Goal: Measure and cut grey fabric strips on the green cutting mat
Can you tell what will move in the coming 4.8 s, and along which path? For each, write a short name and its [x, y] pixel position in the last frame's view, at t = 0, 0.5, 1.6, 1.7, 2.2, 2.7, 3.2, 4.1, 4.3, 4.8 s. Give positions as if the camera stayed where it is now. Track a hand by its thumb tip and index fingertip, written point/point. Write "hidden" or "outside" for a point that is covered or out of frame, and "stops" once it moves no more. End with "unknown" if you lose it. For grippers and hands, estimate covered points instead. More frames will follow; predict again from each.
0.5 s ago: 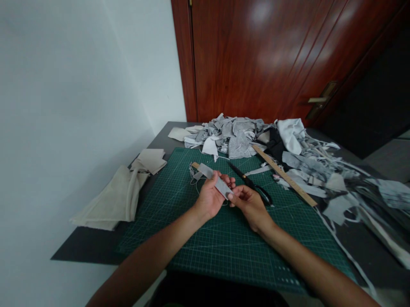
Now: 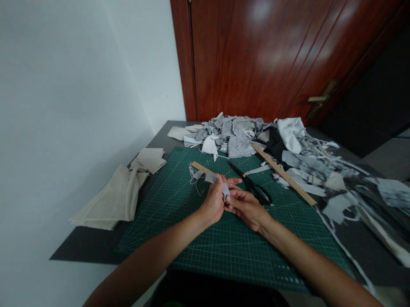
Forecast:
short grey fabric strip: [220, 184] [213, 182] [215, 180] [216, 181] [216, 181] [217, 187] [220, 188] [236, 200] [237, 202] [236, 197]
left hand: [219, 171]/[226, 182] [205, 160]/[211, 172] [208, 159]/[211, 164] [207, 160]/[210, 163] [204, 163]/[206, 161] [210, 169]/[213, 169] [221, 171]/[223, 176] [232, 183]/[242, 188] [237, 187]/[247, 189] [245, 191]/[242, 200]
right hand: [227, 197]/[226, 197] [226, 197]/[232, 201] [227, 196]/[229, 196] [227, 196]/[228, 188] [227, 199]/[222, 199] [231, 204]/[221, 206] [228, 206]/[222, 210] [237, 189]/[231, 188] [237, 189]/[232, 188] [238, 187]/[236, 187]

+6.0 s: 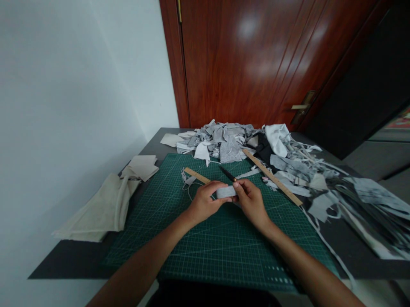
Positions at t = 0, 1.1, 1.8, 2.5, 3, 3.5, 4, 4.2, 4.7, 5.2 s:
left hand: [230, 199]/[228, 188] [228, 196]/[222, 184] [222, 195]/[221, 184] [224, 192]/[222, 184] [223, 190]/[225, 182] [228, 191]/[228, 192] [229, 193]/[230, 191] [228, 192]/[229, 192] [232, 195]/[230, 195] [232, 195]/[229, 205]
right hand: [234, 182]/[233, 188] [234, 183]/[231, 186] [231, 186]/[231, 185] [231, 184]/[231, 188] [229, 188]/[229, 188] [229, 188]/[232, 185] [233, 187]/[238, 188] [232, 188]/[237, 185] [230, 189]/[232, 186] [231, 193]/[230, 187]

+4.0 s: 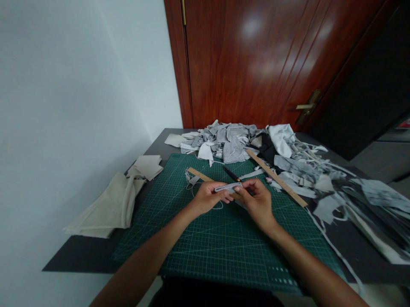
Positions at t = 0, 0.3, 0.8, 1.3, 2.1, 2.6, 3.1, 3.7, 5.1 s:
short grey fabric strip: [227, 187] [227, 187] [228, 188] [231, 192] [230, 194] [359, 171] [352, 180] hidden hidden
long narrow grey fabric strip: [252, 174] [252, 174] [252, 174] [252, 174] [252, 174] [252, 174] [252, 174] [247, 173] [231, 179]
left hand: [232, 193]/[233, 191] [231, 191]/[232, 191] [235, 194]/[234, 195] [235, 194]/[232, 204] [225, 190]/[224, 195] [201, 169]/[201, 179] [196, 166]/[195, 176] [218, 192]/[221, 179] [218, 174]/[227, 181]
right hand: [236, 186]/[241, 188] [235, 187]/[241, 185] [233, 189]/[235, 186] [234, 193]/[234, 187] [235, 193]/[238, 198] [309, 153]/[308, 154] [332, 162]/[330, 159] [257, 174]/[253, 174] [255, 182]/[254, 176]

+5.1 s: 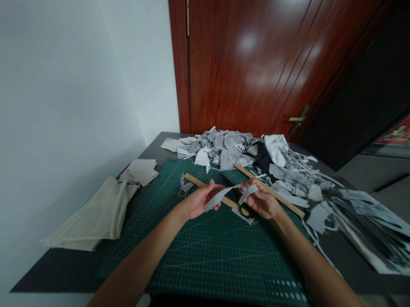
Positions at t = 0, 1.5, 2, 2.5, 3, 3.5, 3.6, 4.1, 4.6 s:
long narrow grey fabric strip: [232, 188] [226, 188] [223, 189] [223, 189] [225, 184] [224, 182] [221, 179] [217, 182] [217, 182]
wide grey fabric strip: hidden hidden hidden [290, 192] [283, 184] [280, 167] [265, 171] [231, 191] [207, 217]
small grey fabric scrap with threads: [186, 188] [189, 188] [194, 180] [207, 194] hidden hidden hidden [193, 186] [193, 186]
left hand: [217, 182]/[225, 188] [186, 190]/[188, 188] [193, 180]/[196, 183] [208, 194]/[205, 201] [212, 194]/[213, 192] [216, 199]/[221, 194] [213, 194]/[217, 190] [228, 197]/[223, 200] [200, 221]/[195, 215]
right hand: [253, 190]/[252, 185] [237, 189]/[236, 190] [231, 194]/[231, 196] [231, 192]/[228, 190] [276, 185]/[278, 185] [282, 164]/[286, 176] [269, 169]/[273, 178] [238, 189]/[236, 190] [231, 224]/[231, 221]

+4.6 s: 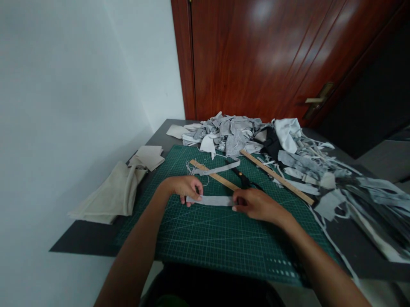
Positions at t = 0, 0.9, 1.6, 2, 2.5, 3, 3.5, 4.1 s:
wooden ruler: [220, 179] [228, 177] [227, 175] [232, 179] [249, 171] [254, 168] [231, 198] [237, 205]
black scissors: [245, 180] [250, 171] [258, 175] stops
small grey fabric scrap with threads: [196, 171] [200, 168] [196, 168] [194, 166] [191, 164] [189, 162] stops
left hand: [204, 204]/[200, 198] [195, 167]/[196, 162] [197, 168]/[199, 168] [205, 173]/[207, 164] [196, 161]/[195, 158] [244, 216]/[235, 198] [246, 245]/[221, 206] [234, 235]/[223, 204]
right hand: [234, 208]/[234, 205] [252, 177]/[246, 176] [243, 183]/[240, 183] [247, 185]/[245, 185] [248, 178]/[254, 188] [245, 176]/[249, 185] [234, 203]/[242, 205] [247, 213]/[257, 212]

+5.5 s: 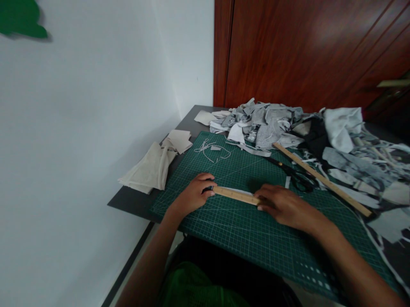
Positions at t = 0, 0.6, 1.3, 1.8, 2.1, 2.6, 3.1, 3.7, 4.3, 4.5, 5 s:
wooden ruler: [256, 201] [256, 200] [264, 202] [265, 203] [268, 204] [268, 204] [268, 204] [263, 202] [262, 201] [261, 200] [265, 201]
small thin grey fabric offcut: [288, 182] [288, 182] [288, 182] [288, 182] [287, 185] [280, 167] stops
left hand: [212, 191]/[219, 188] [210, 188]/[220, 186] [214, 188]/[222, 183] [214, 188]/[222, 184] [227, 197]/[230, 180] [253, 225]/[247, 196] [251, 222]/[249, 197] [252, 225]/[251, 205] [273, 258]/[258, 210] [274, 259]/[258, 210] [254, 222]/[246, 195]
right hand: [260, 204]/[256, 203] [259, 202]/[257, 204] [268, 208]/[264, 202] [271, 211]/[268, 206] [288, 190]/[287, 189] [279, 181]/[276, 181] [310, 178]/[304, 172] [260, 204]/[255, 198] [269, 207]/[266, 204] [269, 206]/[266, 204] [271, 203]/[266, 204]

